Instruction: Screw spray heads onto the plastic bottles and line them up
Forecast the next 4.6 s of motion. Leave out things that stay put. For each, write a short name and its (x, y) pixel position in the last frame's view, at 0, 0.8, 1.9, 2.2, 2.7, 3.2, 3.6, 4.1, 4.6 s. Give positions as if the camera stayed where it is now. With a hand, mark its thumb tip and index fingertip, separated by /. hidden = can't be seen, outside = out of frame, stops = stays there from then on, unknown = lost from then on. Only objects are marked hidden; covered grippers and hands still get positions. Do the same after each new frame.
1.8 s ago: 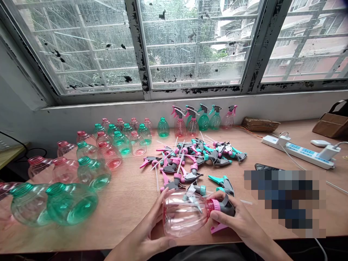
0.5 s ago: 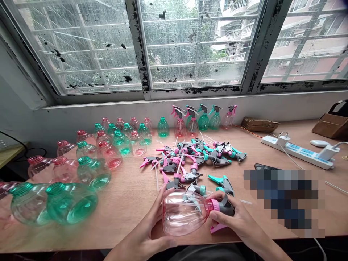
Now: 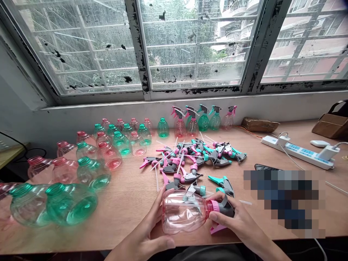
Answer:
pink bottle with pink and grey spray head: (190, 212) (191, 213) (191, 213) (191, 213) (191, 215) (191, 215) (190, 214) (190, 215) (193, 225)
left hand: (171, 239)/(164, 187) (171, 237)/(164, 187) (171, 236)/(165, 187) (170, 239)/(166, 189) (172, 242)/(167, 189) (171, 241)/(166, 189) (168, 236)/(165, 189) (170, 240)/(165, 189) outside/(166, 193)
right hand: (209, 212)/(208, 206) (210, 210)/(210, 210) (211, 209)/(212, 210) (211, 209)/(211, 209) (210, 211)/(210, 208) (210, 213)/(209, 208) (210, 214)/(208, 205) (210, 215)/(209, 208) (215, 214)/(214, 214)

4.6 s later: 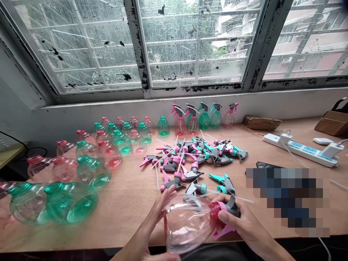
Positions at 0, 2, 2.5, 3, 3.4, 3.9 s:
pink bottle with pink and grey spray head: (194, 224) (189, 232) (186, 232) (184, 236) (239, 145) (211, 123)
left hand: outside/(166, 192) outside/(167, 195) outside/(170, 199) outside/(161, 201) (168, 229)/(163, 190) (172, 236)/(172, 194)

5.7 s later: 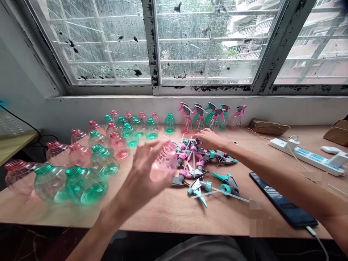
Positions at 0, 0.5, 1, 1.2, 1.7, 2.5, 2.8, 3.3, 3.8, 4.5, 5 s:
clear pink plastic bottle: (164, 163) (184, 211) (191, 211) (196, 213) (189, 206) (188, 202) (190, 203) (191, 202) stops
pink and grey spray head: (203, 138) (264, 143) (231, 201) (233, 211) (229, 202) (229, 208) (230, 204) stops
left hand: (172, 168)/(169, 140) (186, 220)/(199, 185) (208, 240)/(202, 190) (203, 221)/(210, 198) (192, 212)/(174, 175) (185, 229)/(174, 174) (183, 230)/(171, 175) (181, 226)/(170, 175) (182, 224)/(171, 176) (181, 223)/(176, 179) (182, 226)/(176, 178)
right hand: (194, 145)/(192, 141) (259, 149)/(259, 129) (223, 213)/(221, 190) (222, 223)/(218, 203) (216, 205)/(214, 197) (215, 214)/(214, 205) (218, 205)/(216, 202) (219, 202)/(217, 197) (218, 201)/(216, 196) (218, 202)/(216, 199) (217, 205)/(216, 200)

